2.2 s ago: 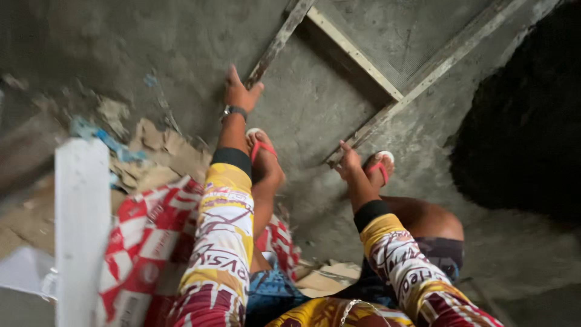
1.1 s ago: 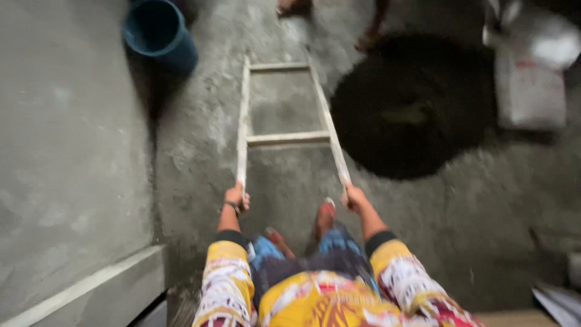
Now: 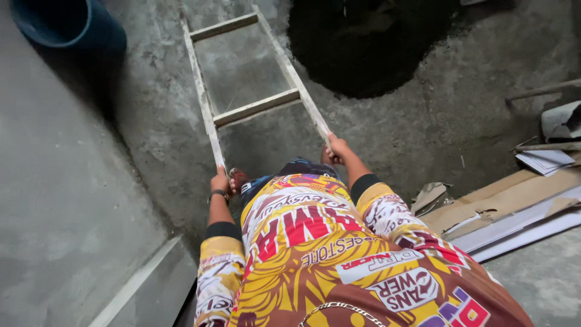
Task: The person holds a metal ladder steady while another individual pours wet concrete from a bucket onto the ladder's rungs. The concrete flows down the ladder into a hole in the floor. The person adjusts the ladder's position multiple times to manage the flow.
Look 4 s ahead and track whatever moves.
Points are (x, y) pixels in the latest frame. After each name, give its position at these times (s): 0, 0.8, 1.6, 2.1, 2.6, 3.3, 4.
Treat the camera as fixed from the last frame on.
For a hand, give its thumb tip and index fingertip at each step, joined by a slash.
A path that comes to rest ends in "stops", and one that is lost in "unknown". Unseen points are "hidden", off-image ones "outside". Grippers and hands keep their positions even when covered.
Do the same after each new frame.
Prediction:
wooden ladder-like sieve frame with mesh: (240, 65) (248, 68) (249, 78) stops
left hand: (227, 163)/(235, 178) (230, 165)/(239, 175) (242, 182)/(243, 189) (242, 184)/(245, 192) stops
right hand: (329, 137)/(326, 149) (336, 130)/(330, 144) (331, 147)/(333, 157) stops

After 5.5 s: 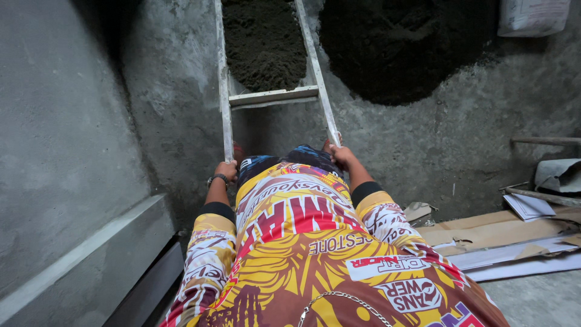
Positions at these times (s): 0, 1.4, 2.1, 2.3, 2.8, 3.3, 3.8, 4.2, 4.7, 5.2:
wooden ladder-like sieve frame with mesh: (265, 45) (266, 46) (272, 28) (275, 29) (276, 28) (282, 52) (290, 86) (285, 96) (289, 106) (287, 68)
left hand: (238, 161)/(237, 172) (246, 160)/(234, 169) (230, 117)/(225, 123) (216, 122)/(233, 142) (217, 120)/(231, 142) (237, 176)/(233, 165) (240, 191)/(252, 200) (222, 158)/(238, 169) (213, 146)/(233, 150) (221, 158)/(237, 176)
right hand: (329, 145)/(330, 152) (331, 146)/(330, 155) (338, 105)/(342, 105) (351, 111)/(348, 113) (355, 107)/(343, 129) (359, 150)/(350, 168) (363, 175)/(350, 190) (365, 143)/(352, 143) (368, 133)/(350, 144) (361, 152)/(351, 167)

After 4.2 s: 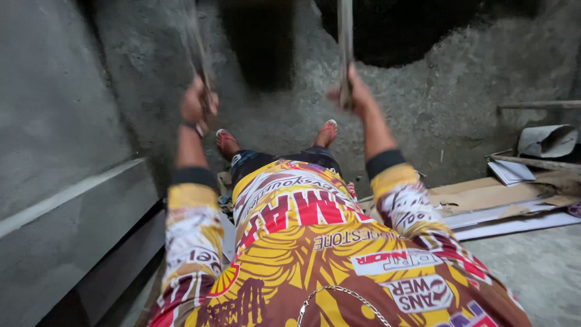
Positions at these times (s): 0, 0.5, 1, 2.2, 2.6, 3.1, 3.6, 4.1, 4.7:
wooden ladder-like sieve frame with mesh: (268, 5) (272, 17) outside outside outside outside outside outside outside
left hand: (197, 76)/(216, 92) (187, 61)/(211, 75) (198, 87)/(217, 110) (209, 114)/(223, 129) (207, 90)/(221, 107) (202, 56)/(203, 64) (218, 132)/(234, 144) (193, 71)/(208, 90) (201, 39)/(213, 62)
right hand: (354, 67)/(341, 75) (357, 52)/(339, 72) (350, 80)/(339, 102) (347, 101)/(335, 120) (349, 81)/(338, 100) (353, 39)/(339, 63) (346, 123)/(336, 142) (346, 74)/(335, 95) (358, 40)/(341, 63)

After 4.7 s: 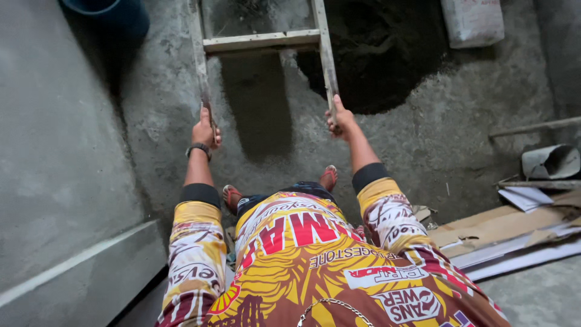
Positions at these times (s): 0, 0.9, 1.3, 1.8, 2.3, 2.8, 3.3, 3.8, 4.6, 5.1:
wooden ladder-like sieve frame with mesh: (259, 13) (205, 20) (162, 8) (546, 31) outside (303, 2) (257, 69) (257, 82) (266, 117) (268, 103)
left hand: (208, 109)/(218, 125) (161, 149)/(172, 160) (86, 144)/(107, 159) (538, 126)/(527, 114) (374, 133)/(364, 137) (256, 150)/(252, 152) (239, 199)/(238, 199) (249, 210)/(246, 210) (249, 215)/(241, 218) (246, 200)/(239, 203)
right hand: (337, 94)/(327, 114) (284, 141)/(279, 155) (235, 158)/(242, 159) outside (452, 135)/(447, 145) (356, 134)/(358, 141) (338, 172)/(343, 180) (340, 184)/(346, 195) (333, 195)/(339, 204) (330, 176)/(333, 187)

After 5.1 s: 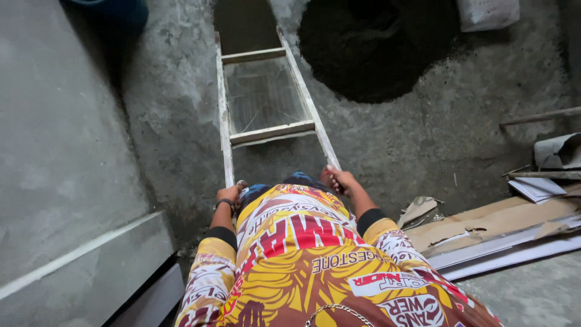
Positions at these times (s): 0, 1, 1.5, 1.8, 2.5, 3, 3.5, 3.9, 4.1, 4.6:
left hand: (242, 192)/(235, 195) (239, 176)/(240, 196) (238, 182)/(240, 197) (239, 183)/(240, 197) stops
right hand: (327, 167)/(330, 178) (337, 162)/(330, 177) (336, 165)/(331, 179) (337, 165)/(330, 180) (339, 164)/(332, 179) (335, 170)/(331, 184) stops

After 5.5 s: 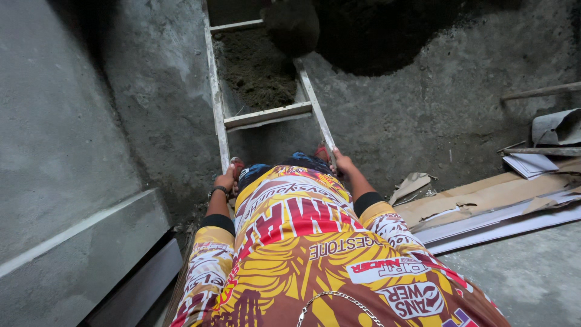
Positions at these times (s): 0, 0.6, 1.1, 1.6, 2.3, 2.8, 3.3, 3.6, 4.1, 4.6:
left hand: (234, 165)/(236, 182) (236, 165)/(237, 185) (241, 164)/(235, 182) (247, 170)/(237, 180) stops

